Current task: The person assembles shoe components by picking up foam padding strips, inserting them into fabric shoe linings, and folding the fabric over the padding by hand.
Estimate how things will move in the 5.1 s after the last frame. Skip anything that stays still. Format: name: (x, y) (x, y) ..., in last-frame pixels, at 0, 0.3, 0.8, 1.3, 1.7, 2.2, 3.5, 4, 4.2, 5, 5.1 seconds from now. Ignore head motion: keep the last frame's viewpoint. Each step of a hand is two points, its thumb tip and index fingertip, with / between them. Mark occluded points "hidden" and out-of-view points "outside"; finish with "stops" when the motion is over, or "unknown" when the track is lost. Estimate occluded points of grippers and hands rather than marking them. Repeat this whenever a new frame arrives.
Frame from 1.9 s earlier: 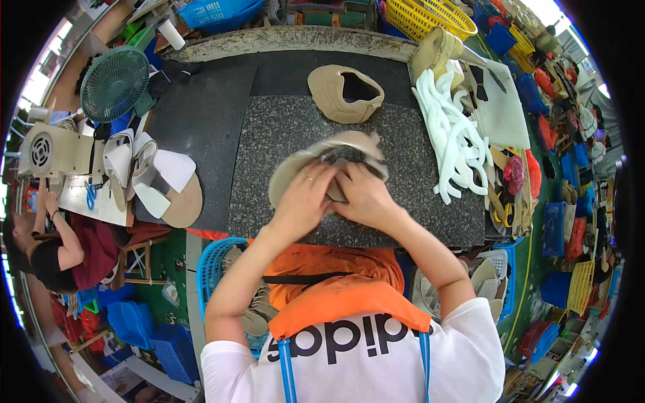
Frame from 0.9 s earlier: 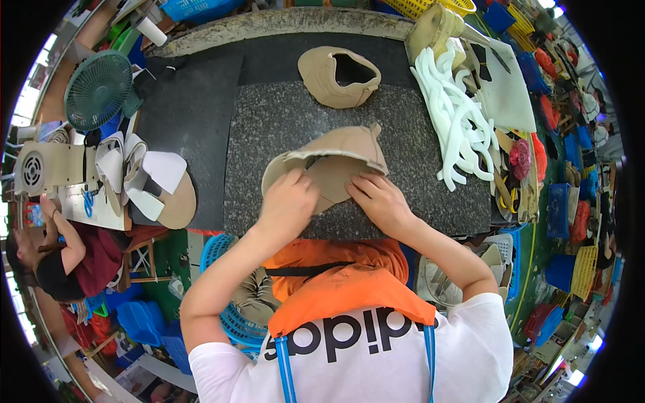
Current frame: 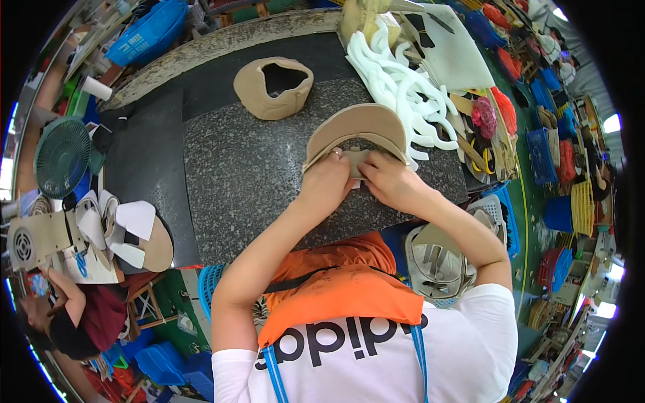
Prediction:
tan fabric shoe upper: (356, 143) (359, 146) (364, 154) (295, 185) (289, 172) (288, 182) (274, 72) (273, 80) stops
tan fabric shoe upper with white lining: (139, 234) (139, 234) (139, 234) (139, 234) (139, 234) (139, 234) (136, 234) (282, 194) (288, 200) (315, 216) (315, 214)
white foam padding strip: hidden hidden hidden hidden hidden hidden hidden hidden (418, 137) (286, 182) (288, 179)
left hand: (351, 183)/(346, 167) (342, 178)/(344, 165) (326, 195)/(334, 189) (275, 197)/(284, 177) (313, 210)/(301, 203) (265, 250)/(245, 243) (148, 211)/(121, 217) (311, 203)/(310, 178) (248, 183)/(241, 157) (281, 184)/(289, 174) (284, 186)/(291, 175)
right hand: (371, 183)/(368, 170) (371, 175)/(367, 168) (388, 196)/(385, 181) (297, 233)/(326, 214) (303, 139)/(289, 143) (312, 135)/(298, 144) (297, 136)/(303, 118) (406, 126)/(416, 114) (408, 138)/(409, 129) (293, 183)/(296, 175) (294, 184)/(298, 177)

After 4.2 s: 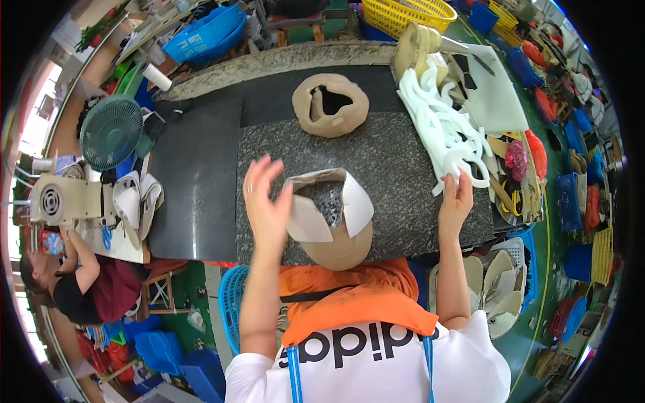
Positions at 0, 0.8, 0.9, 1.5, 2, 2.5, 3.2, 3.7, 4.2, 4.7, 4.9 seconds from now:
tan fabric shoe upper with white lining: (331, 217) (353, 235) (353, 233) (364, 221) (367, 219) (378, 210) (347, 234) (323, 223) (322, 223) (325, 227) (319, 203)
white foam padding strip: (453, 173) (330, 200) (333, 198) (329, 191) (333, 217) (338, 206) (329, 185) (329, 189) (312, 192) (340, 199) (334, 186)
left hand: (296, 195)/(294, 170) (326, 201)/(334, 194) (328, 204)/(336, 195) (327, 191)/(323, 182) (332, 199)/(340, 184) (334, 202)/(342, 189) (331, 197)/(330, 198) (315, 204)/(312, 200) (306, 199)/(303, 188) (297, 187)/(293, 189) (302, 174)/(299, 159)
right hand: (444, 174)/(446, 165) (337, 202)/(341, 195) (338, 203)/(342, 197) (348, 211)/(353, 207) (349, 187)/(360, 184) (357, 186)/(355, 178) (334, 189)/(333, 183) (338, 189)/(338, 180) (323, 188)/(318, 181) (360, 206)/(364, 200) (501, 245)/(491, 245)

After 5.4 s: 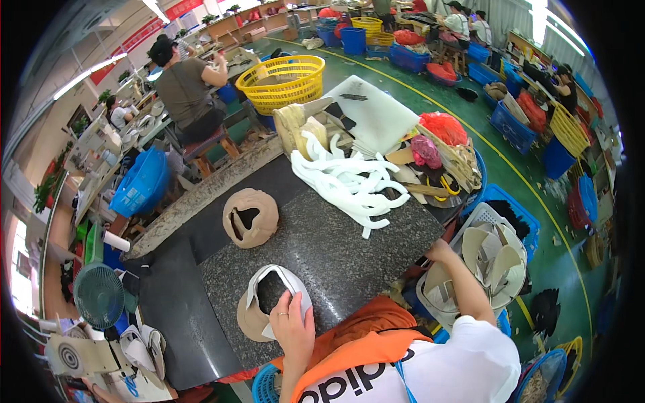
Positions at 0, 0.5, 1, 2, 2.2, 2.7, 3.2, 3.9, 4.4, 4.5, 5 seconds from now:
tan fabric shoe upper with white lining: (272, 301) (274, 302) (274, 303) (276, 305) (276, 304) (274, 310) (281, 298) (252, 308) (232, 300) (241, 299) (255, 319)
black smartphone: hidden hidden (440, 261) (439, 261) (437, 260) (417, 264) stops
left hand: (309, 310)/(297, 294) (306, 309)/(294, 290) (299, 307)/(278, 286) (301, 315)/(284, 291) (301, 314)/(284, 290) (304, 320)/(286, 296) (273, 322)/(253, 302) (277, 306)/(278, 302) (232, 321)/(226, 309) (234, 322)/(226, 311) (248, 331)/(249, 305)
right hand: (422, 254)/(422, 244) (437, 262)/(421, 257) (449, 256)/(446, 253) (449, 247)/(442, 249) (446, 245)/(439, 249) (424, 237)/(425, 233) (286, 277)/(276, 265) (276, 297)/(263, 293) (259, 274)/(258, 270) (264, 270)/(261, 278) (231, 289)/(245, 285)

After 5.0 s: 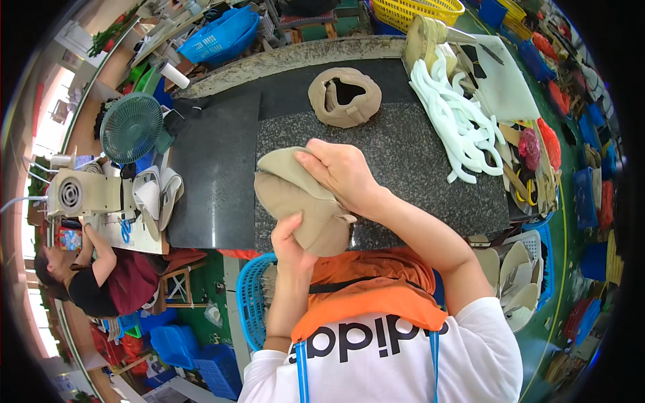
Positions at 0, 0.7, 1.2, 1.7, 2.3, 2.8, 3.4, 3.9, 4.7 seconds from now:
tan fabric shoe upper with white lining: (304, 201) (301, 200) (295, 199) (295, 182) (296, 194) (279, 200) (284, 207) (288, 205) (284, 184)
left hand: (294, 211)/(306, 183) (299, 228)/(294, 188) (235, 208)/(270, 178) (306, 213)/(299, 176) (279, 211)/(289, 180) (267, 214)/(274, 183) (270, 226)/(277, 187) (290, 211)/(286, 183) (302, 203)/(285, 177)
right hand: (302, 155)/(317, 159) (306, 148)/(309, 114) (327, 221)/(324, 204) (332, 188)/(325, 165) (329, 194)/(319, 170) (318, 207)/(316, 186) (313, 207)/(335, 198) (322, 207)/(342, 207) (329, 200)/(333, 189)

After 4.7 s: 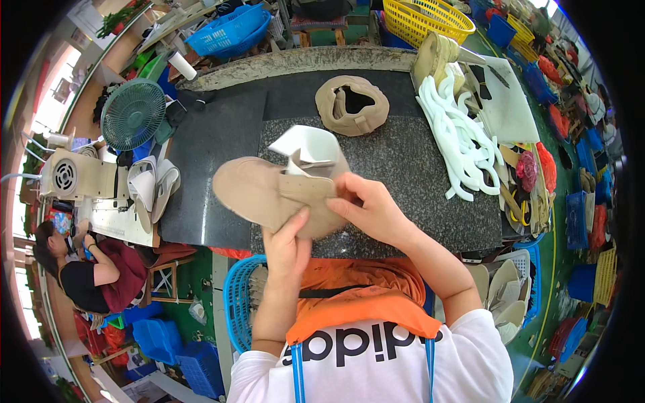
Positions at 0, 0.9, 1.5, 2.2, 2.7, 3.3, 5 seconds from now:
tan fabric shoe upper with white lining: (285, 187) (314, 201) (331, 192) (328, 199) (349, 194) (359, 199) (372, 216)
left hand: (302, 208)/(286, 180) (314, 257)/(314, 229) (312, 219)/(315, 199) (300, 207)/(297, 186) (317, 198)/(314, 186) (343, 202)/(338, 188) (359, 233)/(361, 235)
right hand: (330, 207)/(335, 196) (341, 215)/(329, 212) (345, 175)/(332, 165) (358, 197)/(334, 191) (378, 204)/(354, 183) (362, 212)/(359, 186) (374, 222)/(369, 190)

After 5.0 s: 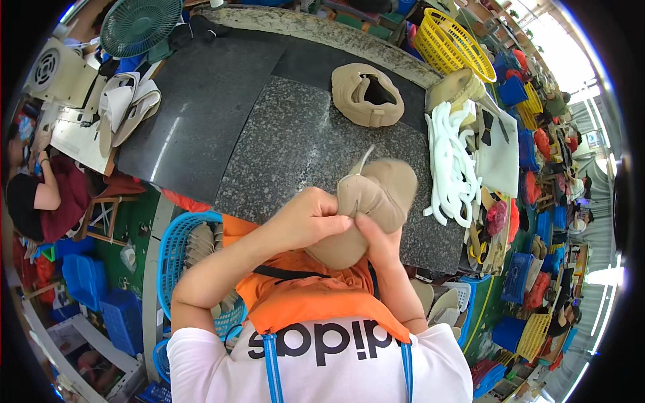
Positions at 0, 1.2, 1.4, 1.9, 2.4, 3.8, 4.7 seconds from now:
tan fabric shoe upper with white lining: (363, 210) (358, 191) (363, 187) (365, 197) (330, 175) (331, 185) (348, 192)
left hand: (348, 222)/(346, 225) (331, 211)/(321, 203) (331, 213)/(319, 215) (331, 208)/(338, 200) (323, 213)/(331, 198) (335, 233)/(354, 192) (349, 241)/(344, 219)
right hand: (362, 215)/(365, 183) (371, 203)/(362, 180) (374, 207)/(365, 177) (354, 218)/(356, 180) (346, 191)/(344, 164) (359, 221)/(352, 213) (386, 187)/(366, 178)

